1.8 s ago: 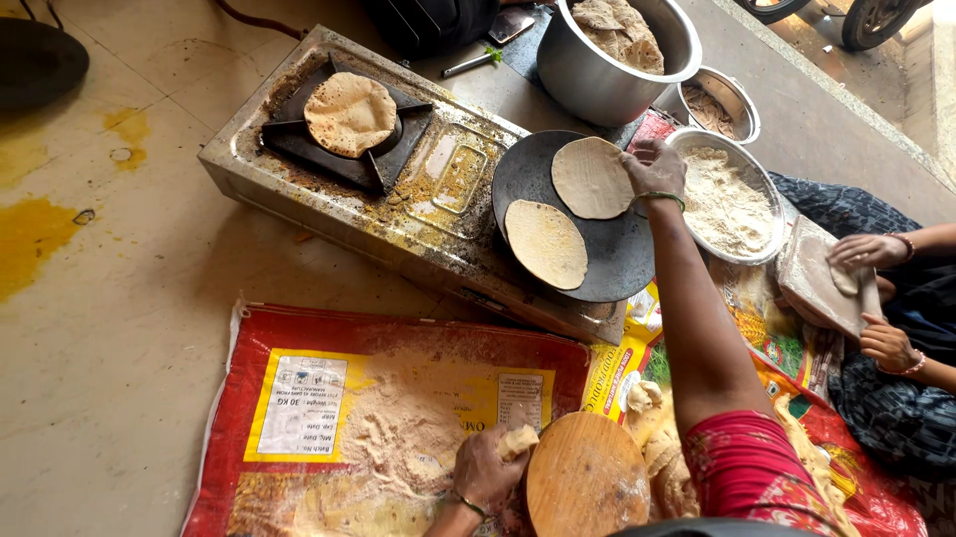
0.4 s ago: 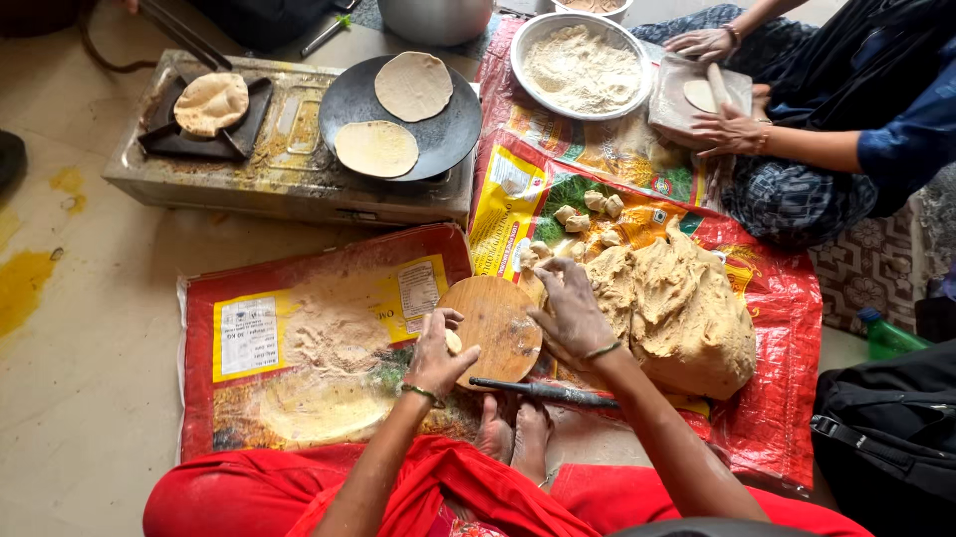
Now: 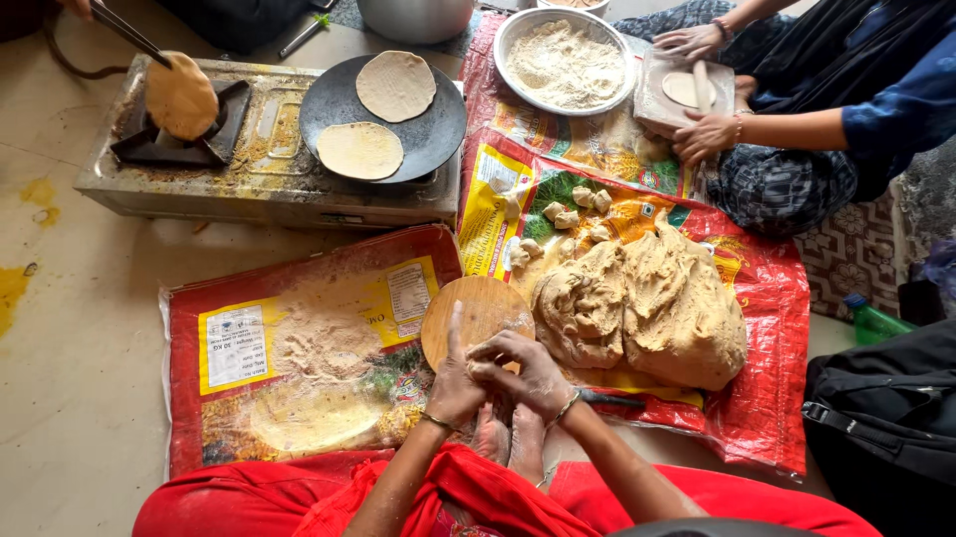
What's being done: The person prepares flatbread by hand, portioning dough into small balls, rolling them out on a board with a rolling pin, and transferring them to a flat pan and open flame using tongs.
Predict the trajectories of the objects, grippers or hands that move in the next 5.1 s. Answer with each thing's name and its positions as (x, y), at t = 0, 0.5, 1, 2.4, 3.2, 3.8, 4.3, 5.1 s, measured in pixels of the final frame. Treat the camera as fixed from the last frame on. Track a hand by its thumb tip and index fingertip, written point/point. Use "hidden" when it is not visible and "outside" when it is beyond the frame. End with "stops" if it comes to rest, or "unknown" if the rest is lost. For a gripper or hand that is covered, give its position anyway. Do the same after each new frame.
small dough ball: (478, 367) (467, 371) (472, 385) (458, 363) (457, 360) (457, 357) hidden hidden
left hand: (500, 375)/(455, 312) (487, 373)/(472, 357) (485, 382)/(475, 370) (408, 362)/(466, 366) (426, 384)/(442, 374) (463, 332)/(493, 324) (436, 352)/(423, 282) (486, 230)/(524, 194)
right hand: (478, 374)/(474, 343) (477, 387)/(473, 346) (476, 392)/(477, 363) (473, 375)/(466, 357) (543, 307)/(550, 296) (480, 425)/(483, 347) (402, 423)/(361, 343) (536, 253)/(508, 202)

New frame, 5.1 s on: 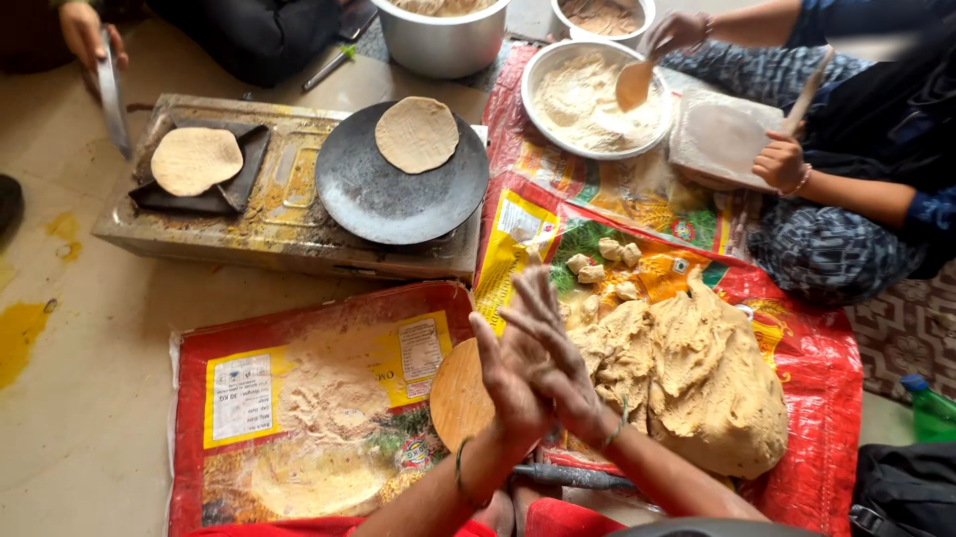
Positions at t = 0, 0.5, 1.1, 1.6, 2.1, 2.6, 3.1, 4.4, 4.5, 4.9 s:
small dough ball: hidden (540, 349) (539, 344) (544, 359) (549, 376) (651, 219) (666, 192) stops
small dough ball: (609, 249) (609, 249) (609, 249) (609, 249) (609, 249) (609, 249) hidden hidden hidden (435, 420)
left hand: (488, 332)/(534, 275) (509, 316)/(512, 240) (506, 314)/(533, 289) (539, 358)/(527, 302) (488, 331)/(532, 296) (455, 326)/(499, 313) (472, 314)/(504, 306) (418, 395)/(438, 327) (399, 370)/(439, 319) (384, 372)/(420, 384)
right hand: (544, 366)/(514, 301) (565, 348)/(544, 307) (547, 305)/(543, 248) (537, 372)/(512, 307) (549, 341)/(501, 303) (631, 240)/(647, 222) (569, 285)/(559, 276) (396, 418)/(365, 362) (392, 359)/(366, 323) (415, 129)/(424, 103)

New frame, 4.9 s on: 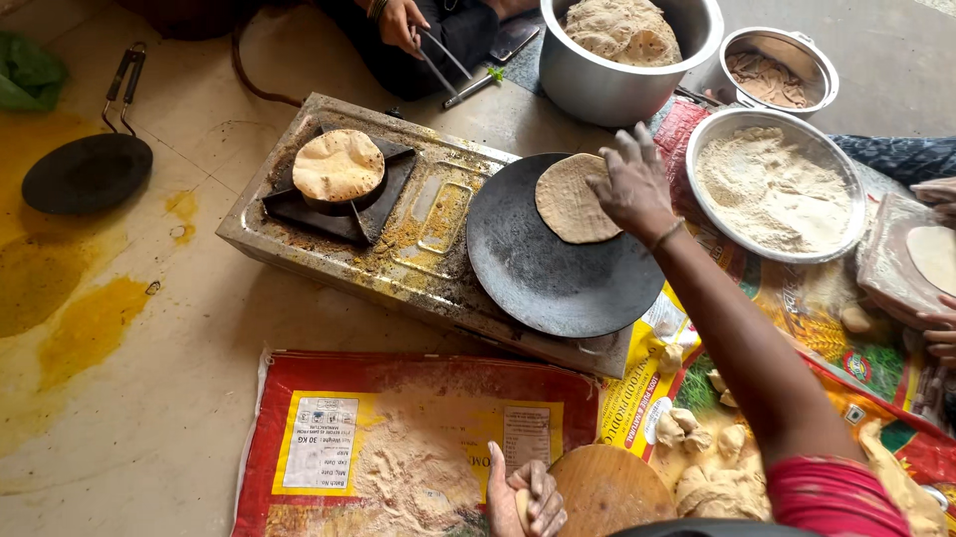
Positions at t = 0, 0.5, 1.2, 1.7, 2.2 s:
round flatbread: (580, 198) (585, 147) (524, 199) stops
small dough ball: (524, 507) (505, 513) (544, 528) outside hidden
left hand: (487, 444)/(535, 480) (465, 457)/(515, 477) (469, 450)/(547, 425) (479, 429)/(555, 412) (454, 452)/(426, 410)
right hand: (583, 184)/(598, 157) (605, 134)/(611, 129) (505, 462)/(489, 387) outside (717, 390)/(726, 374)

